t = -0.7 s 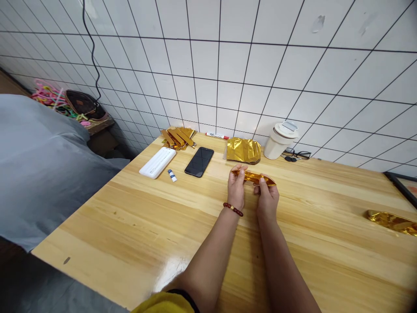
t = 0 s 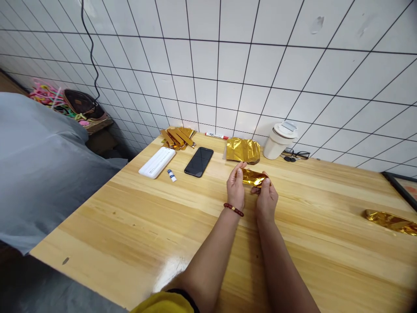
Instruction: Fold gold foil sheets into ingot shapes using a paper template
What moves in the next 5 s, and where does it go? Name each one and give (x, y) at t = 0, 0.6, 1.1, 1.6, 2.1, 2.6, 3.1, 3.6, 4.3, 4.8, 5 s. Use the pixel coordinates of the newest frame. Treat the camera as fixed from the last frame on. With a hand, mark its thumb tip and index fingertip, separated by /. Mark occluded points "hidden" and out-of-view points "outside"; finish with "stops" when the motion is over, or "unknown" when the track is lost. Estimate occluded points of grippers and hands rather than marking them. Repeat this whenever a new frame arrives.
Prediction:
folded gold foil sheet: (253, 177) (256, 178) (256, 178) (255, 178) (251, 178) (247, 179) (249, 179) (260, 181) (256, 179) (255, 180) (261, 184)
left hand: (241, 168)/(244, 163) (245, 171)/(244, 170) (245, 170)/(242, 172) (257, 173)/(247, 168) (251, 172)/(244, 169) (234, 169)/(245, 172) unknown
right hand: (267, 178)/(261, 172) (269, 178)/(270, 180) (268, 178)/(269, 179) (268, 178)/(267, 180) (263, 179)/(264, 180) (259, 180)/(261, 180) (257, 178)/(257, 176) (260, 178)/(264, 177) (264, 180)/(261, 175) (275, 179)/(265, 173) (279, 178)/(267, 175)

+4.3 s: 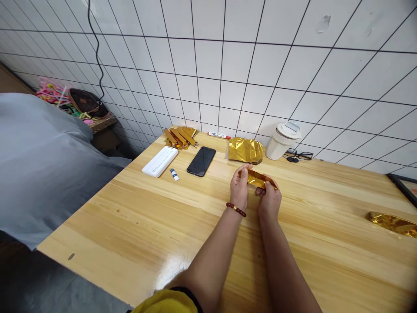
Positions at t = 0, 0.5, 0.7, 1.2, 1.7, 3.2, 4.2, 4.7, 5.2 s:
left hand: (246, 167)/(250, 167) (245, 169)/(248, 169) (251, 173)/(254, 174) (247, 170)/(249, 169) (259, 175)/(250, 168) (259, 175)/(256, 173) (262, 176)/(259, 175) (256, 182)/(256, 177) (251, 175)/(248, 172)
right hand: (267, 180)/(263, 175) (277, 179)/(267, 174) (282, 179)/(270, 175) (273, 178)/(260, 180) (270, 178)/(262, 181) (270, 177)/(268, 183) (270, 178)/(264, 175) (257, 181)/(273, 169) (264, 179)/(269, 177)

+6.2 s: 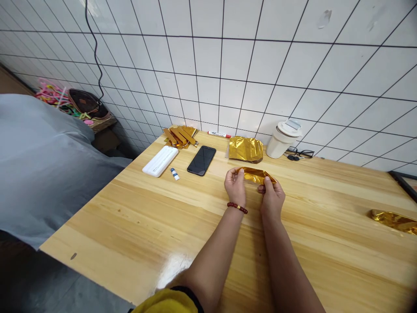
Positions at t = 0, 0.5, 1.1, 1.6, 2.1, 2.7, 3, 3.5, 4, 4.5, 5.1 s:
folded gold foil sheet: (255, 176) (256, 176) (260, 177) (261, 178) (249, 176) (246, 175) (249, 176) (265, 179) (254, 175) (271, 176) (262, 177)
left hand: (243, 169)/(241, 169) (245, 169)/(246, 166) (249, 169)/(249, 166) (251, 170)/(249, 166) (238, 165)/(240, 160) (252, 175)/(237, 166) (244, 170)/(239, 166) (257, 178)/(255, 176) (257, 173)/(251, 165) (261, 182)/(264, 172) (256, 171)/(250, 168)
right hand: (267, 176)/(264, 176) (267, 176)/(263, 175) (267, 175)/(261, 178) (276, 175)/(264, 177) (259, 177)/(252, 175) (254, 181)/(254, 172) (259, 180)/(258, 174) (265, 179)/(269, 175) (256, 179)/(259, 173) (266, 178)/(266, 178) (267, 177)/(268, 179)

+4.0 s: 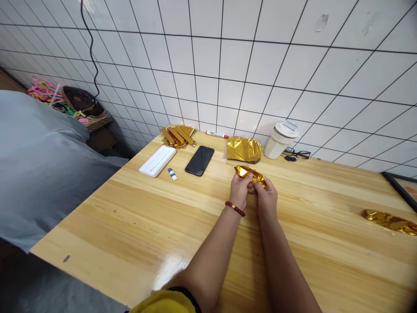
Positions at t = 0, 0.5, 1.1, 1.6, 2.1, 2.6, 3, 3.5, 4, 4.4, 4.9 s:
folded gold foil sheet: (251, 176) (268, 176) (259, 178) (259, 179) (258, 180) (257, 179) (259, 180) stops
left hand: (254, 173)/(248, 166) (258, 182)/(261, 172) (254, 171)/(247, 169) (259, 177)/(251, 167) (256, 170)/(251, 175) (250, 169)/(253, 172) (260, 176)/(255, 173) (260, 175)/(253, 169) (262, 176)/(252, 170) (257, 173)/(250, 171) (255, 171)/(252, 171)
right hand: (253, 180)/(257, 174) (263, 179)/(263, 179) (264, 178)/(265, 180) (259, 178)/(262, 180) (271, 177)/(262, 174) (274, 177)/(264, 171) (261, 178)/(263, 175) (275, 178)/(269, 172) (276, 178)/(268, 174) (264, 176)/(263, 176) (270, 177)/(269, 178)

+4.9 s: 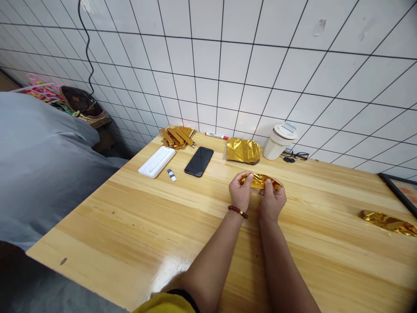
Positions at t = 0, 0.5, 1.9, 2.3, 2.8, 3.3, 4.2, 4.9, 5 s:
folded gold foil sheet: (261, 181) (259, 179) (257, 178) (255, 178) (257, 182) (257, 192) stops
left hand: (254, 172)/(252, 172) (247, 170)/(248, 168) (245, 169)/(245, 168) (247, 172)/(246, 169) (247, 177)/(249, 175) unknown
right hand: (269, 179)/(269, 179) (275, 178)/(270, 178) (272, 178)/(266, 177) (272, 178)/(267, 179) (271, 181)/(267, 181) (256, 195)/(266, 185) (268, 191)/(261, 189) stops

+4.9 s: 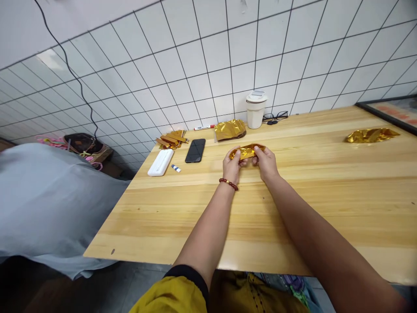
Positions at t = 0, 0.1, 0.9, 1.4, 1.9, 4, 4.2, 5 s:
left hand: (240, 147)/(240, 145) (243, 147)/(241, 145) (249, 155)/(247, 158) (238, 147)/(232, 154) (227, 145)/(231, 149) (235, 146)/(235, 147) (235, 147)/(236, 148) (243, 149)/(237, 147)

